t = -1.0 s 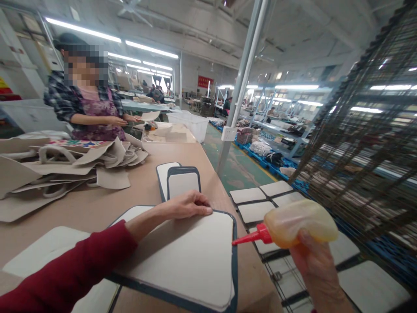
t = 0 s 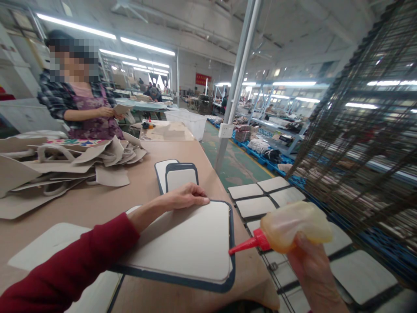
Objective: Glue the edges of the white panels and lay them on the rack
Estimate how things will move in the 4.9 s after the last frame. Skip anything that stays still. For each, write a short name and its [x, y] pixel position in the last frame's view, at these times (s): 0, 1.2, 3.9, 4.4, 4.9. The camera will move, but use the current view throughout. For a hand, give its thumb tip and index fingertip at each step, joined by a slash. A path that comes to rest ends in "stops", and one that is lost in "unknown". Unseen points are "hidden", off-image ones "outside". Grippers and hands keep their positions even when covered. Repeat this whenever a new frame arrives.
white panel with dark border: [176, 242] [175, 235] [192, 242] [193, 240] [206, 242]
glue bottle with red nozzle: [291, 228] hidden [356, 247] hidden hidden
left hand: [216, 203]/[204, 208] [205, 191]/[199, 196] [218, 193]/[212, 196] stops

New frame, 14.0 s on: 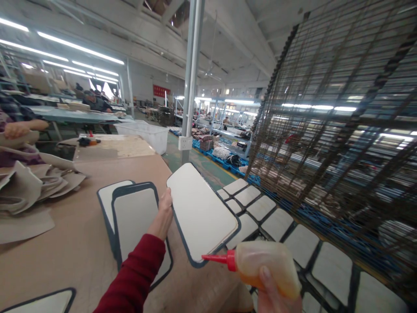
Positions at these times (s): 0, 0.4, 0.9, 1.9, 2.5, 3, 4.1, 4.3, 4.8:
white panel with dark border: hidden [202, 208] [204, 212] [204, 211] [199, 207] [220, 206] [219, 232] [207, 243] [195, 255]
glue bottle with red nozzle: [263, 265] [313, 262] [327, 259] hidden [283, 263] [242, 244] [282, 273] [328, 255] [329, 233]
right hand: [262, 268]/[274, 259] [320, 254]/[307, 248] [327, 255]/[342, 248] unknown

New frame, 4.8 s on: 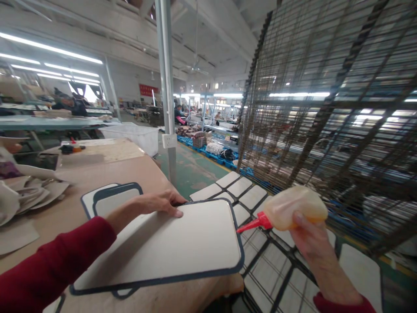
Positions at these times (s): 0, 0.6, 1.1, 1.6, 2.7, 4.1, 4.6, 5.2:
white panel with dark border: [171, 243] [169, 244] [167, 243] [164, 244] [184, 247] [193, 247] [181, 236] [173, 232]
glue bottle with red nozzle: [292, 209] [292, 212] [292, 215] [292, 219] [316, 238] [283, 226] [253, 216] [235, 214]
left hand: [184, 218]/[195, 216] [182, 217]/[192, 218] [181, 216]/[190, 217] [176, 216]/[183, 218] [189, 220]/[199, 217] [194, 218]/[200, 216] [182, 207]/[187, 209] [175, 202]/[177, 206]
right hand: [294, 210]/[297, 200] [293, 214]/[297, 197] [294, 216]/[297, 199] [293, 220]/[296, 204] [316, 236]/[327, 232] [282, 221]/[286, 214] [252, 211]/[257, 207] [234, 211]/[242, 205]

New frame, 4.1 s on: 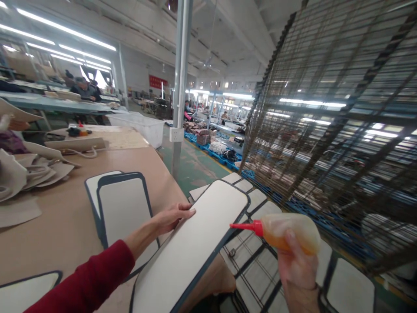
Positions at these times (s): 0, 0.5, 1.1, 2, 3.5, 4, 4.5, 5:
white panel with dark border: [193, 243] [181, 231] [173, 226] [173, 221] [177, 212] [177, 210] [175, 212] [180, 217]
glue bottle with red nozzle: [287, 233] [256, 219] [239, 216] [231, 220] [243, 203] [230, 220] [250, 193] [239, 200]
left hand: [196, 214]/[201, 213] [185, 202]/[189, 205] [178, 196]/[179, 201] [178, 192]/[176, 197] [180, 183]/[178, 187] [180, 182]/[177, 187] [180, 187]/[180, 190] [182, 192]/[186, 192]
right hand: [287, 228]/[291, 222] [256, 214]/[262, 211] [238, 213]/[246, 207] [229, 219]/[239, 209] [241, 201]/[251, 195] [226, 228]/[235, 215] [246, 191]/[257, 186] [237, 198]/[249, 194]

